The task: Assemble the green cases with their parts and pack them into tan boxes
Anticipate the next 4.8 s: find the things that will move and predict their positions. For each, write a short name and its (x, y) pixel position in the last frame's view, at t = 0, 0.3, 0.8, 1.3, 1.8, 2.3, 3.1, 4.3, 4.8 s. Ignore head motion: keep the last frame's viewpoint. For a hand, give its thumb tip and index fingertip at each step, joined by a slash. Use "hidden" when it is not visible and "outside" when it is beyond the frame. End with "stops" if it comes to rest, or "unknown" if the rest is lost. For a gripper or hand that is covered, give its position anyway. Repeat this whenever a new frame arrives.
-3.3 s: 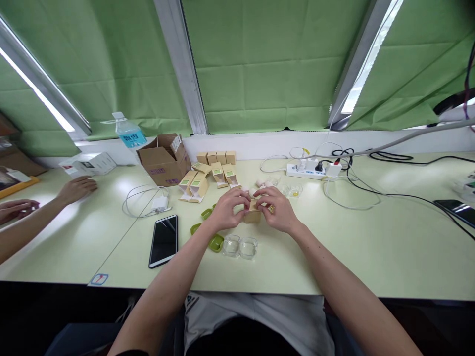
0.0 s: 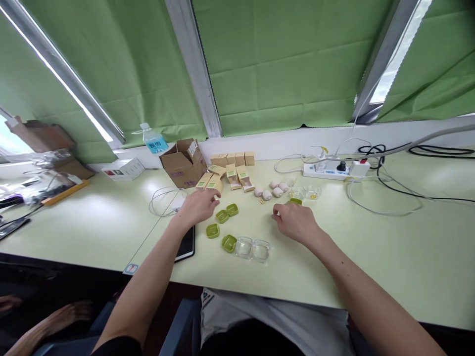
tan box with green label: (203, 182) (203, 182) (208, 177) (230, 177) (279, 187) (276, 190) (264, 193) stops
left hand: (216, 199)/(220, 197) (204, 191)/(199, 183) (212, 190)/(208, 183) (217, 185)/(216, 185) (260, 203)/(267, 192) (258, 208)/(267, 192) (259, 201)/(259, 187) (253, 203)/(257, 194) (253, 203)/(257, 195)
right hand: (279, 215)/(279, 217) (272, 218)/(274, 218) (270, 216)/(272, 218) (267, 208)/(266, 202) (276, 195)/(277, 184) (276, 195)/(285, 182) (265, 207)/(264, 189) (268, 204)/(265, 190) (265, 206)/(265, 192)

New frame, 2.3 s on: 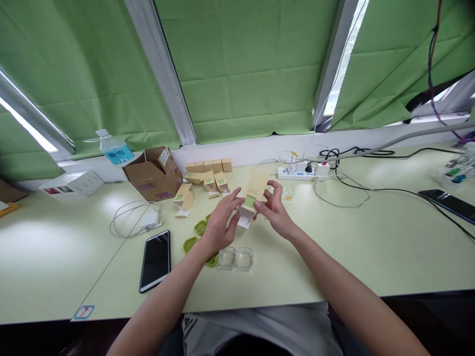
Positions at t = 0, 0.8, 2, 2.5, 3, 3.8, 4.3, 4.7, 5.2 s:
tan box with green label: (254, 195) (243, 199) (244, 197) (243, 196) (243, 195) (243, 196) (244, 194) stops
left hand: (238, 215)/(245, 198) (239, 208)/(237, 194) (233, 211)/(236, 200) (233, 210)/(236, 202) (238, 210)/(237, 197) stops
right hand: (255, 200)/(262, 187) (244, 213)/(242, 195) (247, 210)/(243, 196) (245, 212)/(244, 198) (245, 211)/(243, 199) (244, 210)/(241, 200) (242, 212)/(242, 199) (244, 211)/(242, 197) (246, 210)/(242, 196)

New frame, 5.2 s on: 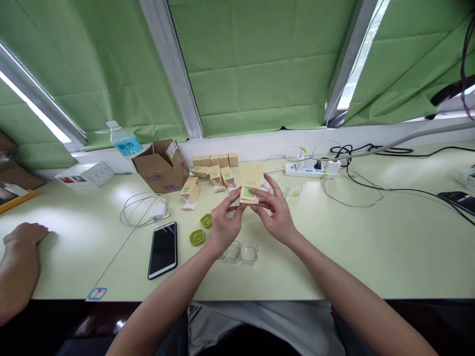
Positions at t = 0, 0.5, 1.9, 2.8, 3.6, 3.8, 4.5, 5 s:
tan box with green label: (252, 187) (250, 187) (251, 202) (249, 209) stops
green case lid: (218, 253) (218, 253) (218, 253) (218, 253) (219, 248) (223, 246) (221, 214) (256, 198)
small yellow loop: hidden hidden hidden hidden hidden hidden (270, 192) (259, 198)
left hand: (244, 203)/(241, 190) (245, 202)/(240, 192) (246, 212)/(247, 192) (240, 206)/(235, 201) (211, 252)/(217, 242) (216, 249)/(221, 239) (223, 222)/(221, 208) (257, 207)/(255, 189)
right hand: (253, 205)/(249, 191) (253, 205)/(248, 193) (259, 209)/(254, 197) (278, 190)/(276, 181) (278, 211)/(278, 209) (277, 212)/(278, 210) (272, 194)/(274, 197) (262, 200)/(256, 195)

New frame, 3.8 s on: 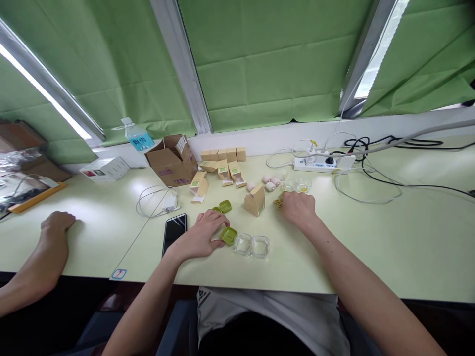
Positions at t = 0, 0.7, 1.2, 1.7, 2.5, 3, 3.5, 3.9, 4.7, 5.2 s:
green case lid: (229, 236) (228, 206) (259, 192) (255, 192) (260, 199) (262, 200) (262, 202) (260, 200) (264, 202) (260, 197)
small yellow loop: hidden (277, 186) (266, 192) (266, 191) hidden hidden hidden (257, 198) (255, 200) (251, 195)
left hand: (223, 240)/(227, 231) (230, 214)/(228, 201) (264, 201)/(261, 183) (250, 197)/(257, 180) (256, 203)/(263, 185) (260, 204)/(266, 190) (259, 206)/(266, 192) (254, 202)/(264, 190) (261, 206)/(263, 198) (254, 198)/(254, 191)
right hand: (284, 207)/(285, 204) (279, 188)/(281, 191) (269, 194)/(263, 189) (272, 195)/(268, 190) (270, 198)/(260, 199) (270, 197)/(262, 203) (264, 199)/(260, 205) (269, 198)/(265, 192) (265, 200)/(260, 196) (263, 198)/(260, 186)

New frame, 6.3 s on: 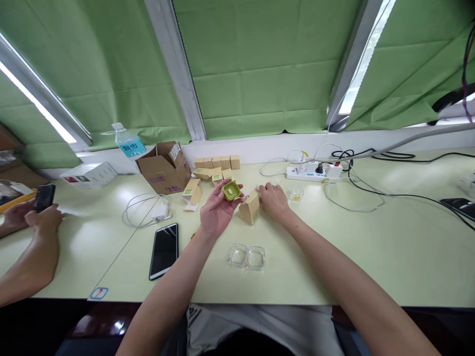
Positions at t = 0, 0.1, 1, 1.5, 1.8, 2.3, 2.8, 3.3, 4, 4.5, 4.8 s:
green case lid: (232, 191) (232, 191) (247, 201) (252, 205) (252, 204) (247, 198) (249, 199) (253, 204) (257, 204) (257, 204) (251, 201)
small yellow loop: (232, 191) (232, 191) hidden hidden hidden hidden (240, 199) (244, 203) (249, 208) (248, 207) (243, 202)
white rounded insert: (263, 192) (263, 192) (274, 193) (274, 194) (273, 195) (273, 192) (265, 199) (264, 203) (265, 204) (263, 203) (260, 201)
left hand: (226, 192)/(230, 181) (227, 193)/(232, 182) (241, 202)/(245, 199) (248, 205)/(252, 202) (246, 204)/(244, 203) (241, 197)/(246, 187) (247, 202)/(248, 189) (254, 206)/(254, 194) (260, 211)/(257, 196) (259, 212)/(255, 196) (252, 206)/(253, 191)
right hand: (265, 198)/(262, 192) (266, 195)/(264, 189) (268, 199)/(264, 186) (250, 213)/(250, 195) (251, 211)/(252, 193) (259, 205)/(267, 176) (258, 207)/(262, 196) (258, 206)/(257, 202) (259, 203)/(256, 200) (257, 203)/(256, 196) (257, 201)/(253, 195)

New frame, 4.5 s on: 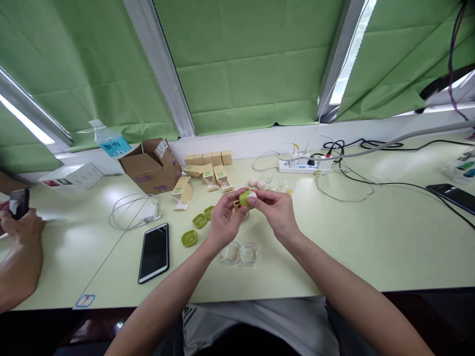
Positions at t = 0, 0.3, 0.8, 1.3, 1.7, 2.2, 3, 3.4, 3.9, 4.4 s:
green case lid: (246, 200) (239, 197) (238, 198) (233, 193) (213, 182) (210, 183) (235, 194) (236, 196) (238, 197) (242, 200)
small yellow loop: (237, 204) (231, 199) (230, 201) (225, 196) (205, 185) (212, 189) (225, 194) (227, 195) (229, 195) (233, 198)
white rounded insert: (252, 199) (247, 197) (246, 198) (242, 194) (220, 184) (219, 184) (242, 197) (243, 200) (244, 201) (247, 203)
clear plastic case body: (248, 254) (248, 254) (248, 254) (248, 254) (248, 254) (247, 251) (252, 200) (248, 203) stops
left hand: (248, 208)/(244, 191) (240, 202)/(241, 186) (238, 205)/(239, 187) (234, 198)/(234, 182) (214, 185)/(211, 172) (212, 184)/(212, 173) (233, 199)/(235, 184) (234, 197)/(237, 186) (238, 200)/(238, 187) (239, 205)/(243, 189)
right hand: (245, 198)/(246, 191) (244, 196)/(242, 190) (245, 200)/(244, 190) (250, 192)/(247, 185) (230, 215)/(244, 186) (252, 266)/(247, 241) (246, 206)/(250, 189) stops

